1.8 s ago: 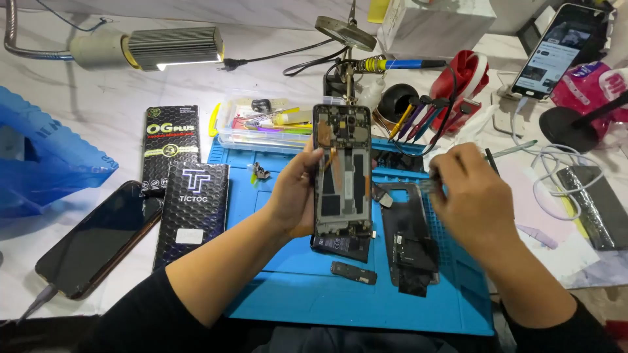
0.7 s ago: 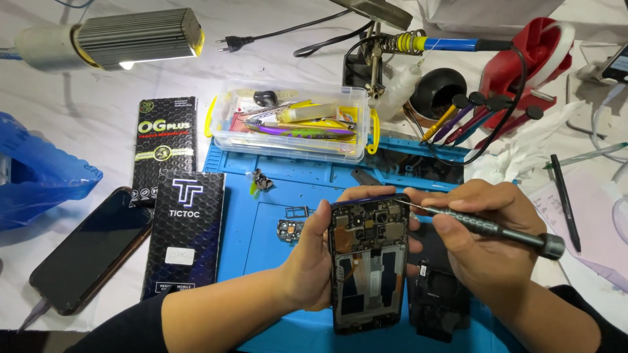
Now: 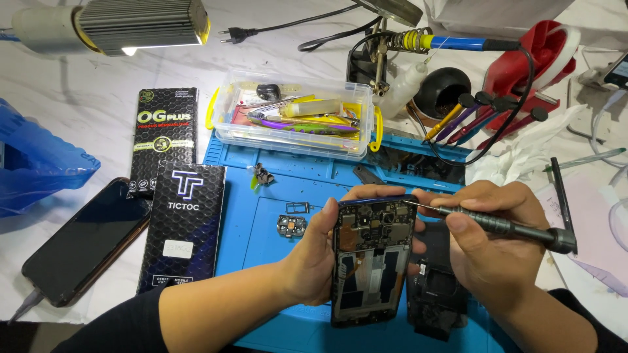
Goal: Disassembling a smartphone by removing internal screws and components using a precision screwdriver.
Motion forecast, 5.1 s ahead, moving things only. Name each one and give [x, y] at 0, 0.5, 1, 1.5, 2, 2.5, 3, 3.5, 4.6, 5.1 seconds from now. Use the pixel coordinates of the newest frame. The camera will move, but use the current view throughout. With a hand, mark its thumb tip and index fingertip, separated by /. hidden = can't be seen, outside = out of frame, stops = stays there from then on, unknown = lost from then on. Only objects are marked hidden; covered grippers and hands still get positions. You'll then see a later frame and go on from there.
opened smartphone with exposed circuit board: [372, 261] [373, 262] [373, 262] [375, 273] [374, 272] [372, 271] [375, 271] [375, 268] [375, 278] [374, 282]
gray metal precision screwdriver: [496, 225] [496, 229] [485, 234] [484, 237] [477, 237] [490, 233] [493, 233] [478, 242] [462, 244] [467, 245]
left hand: [334, 200]/[401, 194] [332, 208]/[401, 197] [337, 211]/[398, 200] [335, 201]/[405, 198] [345, 203]/[415, 203] [334, 199]/[413, 202] [344, 209]/[417, 207] [352, 218]/[407, 211] [354, 217]/[413, 218] [348, 207]/[414, 215]
right hand: [453, 216]/[471, 210] [456, 223]/[474, 216] [443, 232]/[466, 216] [438, 236]/[463, 217] [429, 240]/[449, 220] [447, 233]/[467, 217] [447, 237]/[465, 219] [429, 248]/[450, 222] [422, 254]/[445, 236] [426, 246]/[449, 234]

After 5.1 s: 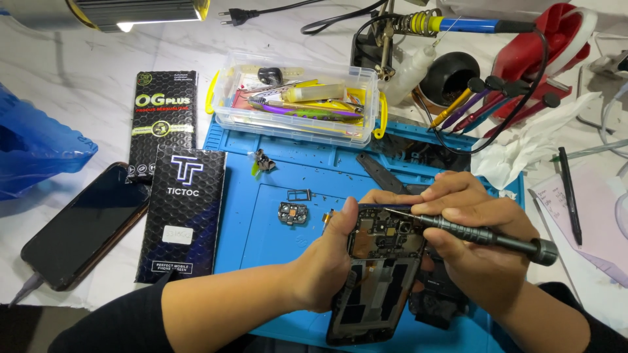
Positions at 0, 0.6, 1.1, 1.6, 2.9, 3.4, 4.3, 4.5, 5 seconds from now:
gray metal precision screwdriver: [475, 234] [476, 223] [498, 224] [502, 224] [476, 233] [496, 233] [494, 233] [479, 240] [501, 232]
left hand: [352, 194]/[420, 203] [345, 196]/[430, 232] [327, 180]/[422, 189] [324, 181]/[420, 188] [345, 191]/[416, 200] [348, 195]/[418, 201] [347, 195]/[418, 201] [358, 197]/[423, 208] [350, 193]/[420, 200]
right hand: [432, 235]/[456, 222] [437, 228]/[458, 213] [453, 217]/[476, 207] [456, 214]/[481, 209] [432, 226]/[456, 219] [444, 220]/[467, 219] [443, 221]/[468, 220] [430, 230]/[449, 227] [448, 223]/[470, 217]

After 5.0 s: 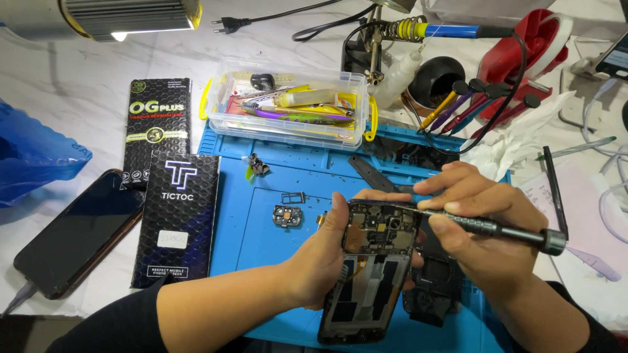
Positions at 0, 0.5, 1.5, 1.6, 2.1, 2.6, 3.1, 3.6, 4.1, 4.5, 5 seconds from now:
gray metal precision screwdriver: [483, 227] [459, 232] [507, 221] [498, 224] [496, 223] [480, 243] [483, 237] [491, 250] [486, 267] [457, 295] [446, 297]
left hand: [339, 194]/[408, 200] [346, 198]/[422, 241] [328, 185]/[412, 200] [328, 186]/[414, 199] [328, 185]/[416, 200] [326, 180]/[413, 193] [334, 194]/[407, 203] [347, 193]/[405, 193] [358, 207]/[398, 188] [343, 201]/[396, 187] [335, 195]/[397, 186]
right hand: [433, 220]/[454, 213] [418, 230]/[433, 221] [468, 216]/[491, 200] [460, 222]/[484, 206] [453, 219]/[478, 205] [431, 241]/[462, 227] [437, 227]/[469, 218] [443, 237]/[478, 231] [448, 258]/[482, 253] [433, 302]/[457, 299] [428, 315]/[455, 311]

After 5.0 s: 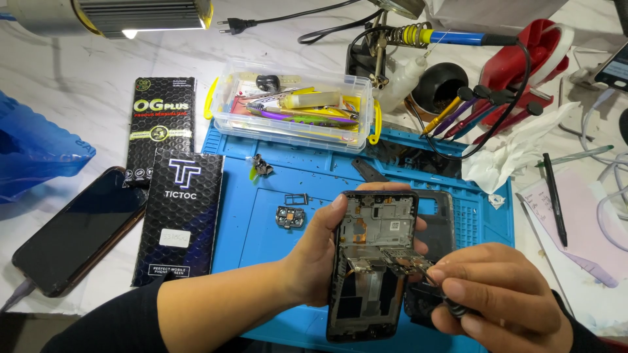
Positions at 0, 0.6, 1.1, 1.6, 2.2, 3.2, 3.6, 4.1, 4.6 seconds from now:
opened smartphone with exposed circuit board: [373, 265] [373, 267] [372, 266] [373, 266] [373, 269] [379, 266] [381, 269] [379, 277] [380, 276]
gray metal precision screwdriver: [454, 300] [458, 234] [454, 229] [452, 248] [453, 246] [504, 233] [490, 249] [480, 243] [478, 244]
left hand: [344, 197]/[405, 190] [351, 183]/[413, 195] [357, 189]/[407, 195] [354, 186]/[406, 194] [360, 192]/[416, 201] [385, 216]/[425, 228] [387, 225]/[406, 238] [388, 224]/[411, 243] [387, 223]/[399, 241]
right hand: [435, 318]/[464, 315] [424, 214]/[457, 212] [418, 213]/[447, 208] [419, 227]/[448, 229] [421, 230]/[453, 230] [454, 218]/[484, 207] [433, 237]/[455, 228] [427, 242]/[451, 227] [424, 241]/[447, 229]

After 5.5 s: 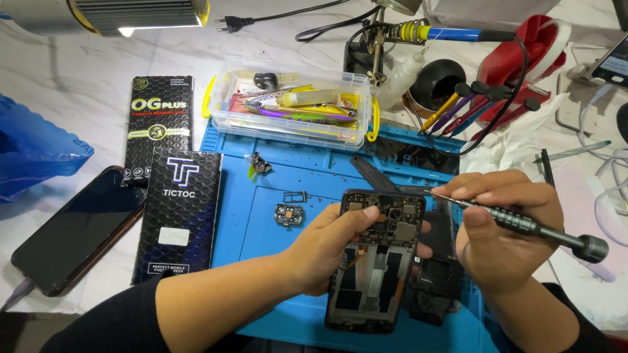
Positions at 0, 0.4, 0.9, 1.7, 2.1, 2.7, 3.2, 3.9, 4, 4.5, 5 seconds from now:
gray metal precision screwdriver: [517, 222] [520, 229] [506, 244] [526, 244] [519, 247] [478, 273] [485, 270] [489, 258] [513, 257] [520, 251] [523, 250]
left hand: [379, 209]/[423, 224] [373, 207]/[421, 221] [374, 208]/[422, 223] [381, 216]/[425, 231] [375, 204]/[426, 227] [371, 212]/[400, 223] [368, 210]/[398, 223] [374, 214]/[401, 225] [376, 212]/[418, 222] [377, 210]/[423, 223] [375, 208]/[424, 226]
right hand: [474, 209]/[484, 200] [468, 213]/[487, 207] [440, 223]/[473, 217] [471, 225]/[500, 217] [463, 226]/[489, 222] [433, 243]/[460, 242] [430, 241]/[462, 237] [427, 251]/[461, 231] [450, 245]/[495, 229] [457, 232]/[480, 223] [461, 227]/[484, 220]

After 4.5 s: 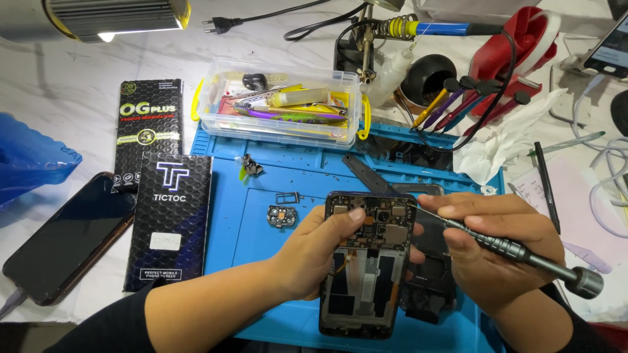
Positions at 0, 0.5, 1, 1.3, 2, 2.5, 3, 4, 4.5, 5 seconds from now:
opened smartphone with exposed circuit board: [366, 264] [365, 265] [359, 262] [359, 265] [356, 263] [356, 252] [357, 258] [356, 265] [356, 237] [366, 234]
gray metal precision screwdriver: [509, 249] [512, 248] [500, 268] [507, 273] [512, 280] [484, 291] [450, 300] [471, 212] [465, 214] [481, 213]
left hand: [366, 211]/[414, 222] [363, 209]/[415, 225] [349, 197]/[399, 214] [352, 198]/[402, 215] [345, 199]/[403, 214] [345, 198]/[397, 204] [346, 206]/[379, 215] [343, 188]/[393, 220] [347, 181]/[399, 217] [358, 189]/[408, 223]
right hand: [447, 231]/[469, 221] [450, 226]/[472, 218] [438, 246]/[452, 245] [441, 254]/[452, 251] [455, 260]/[468, 257] [425, 261]/[444, 258] [400, 251]/[417, 250] [425, 205]/[444, 198] [422, 209]/[444, 198] [447, 200]/[450, 188]

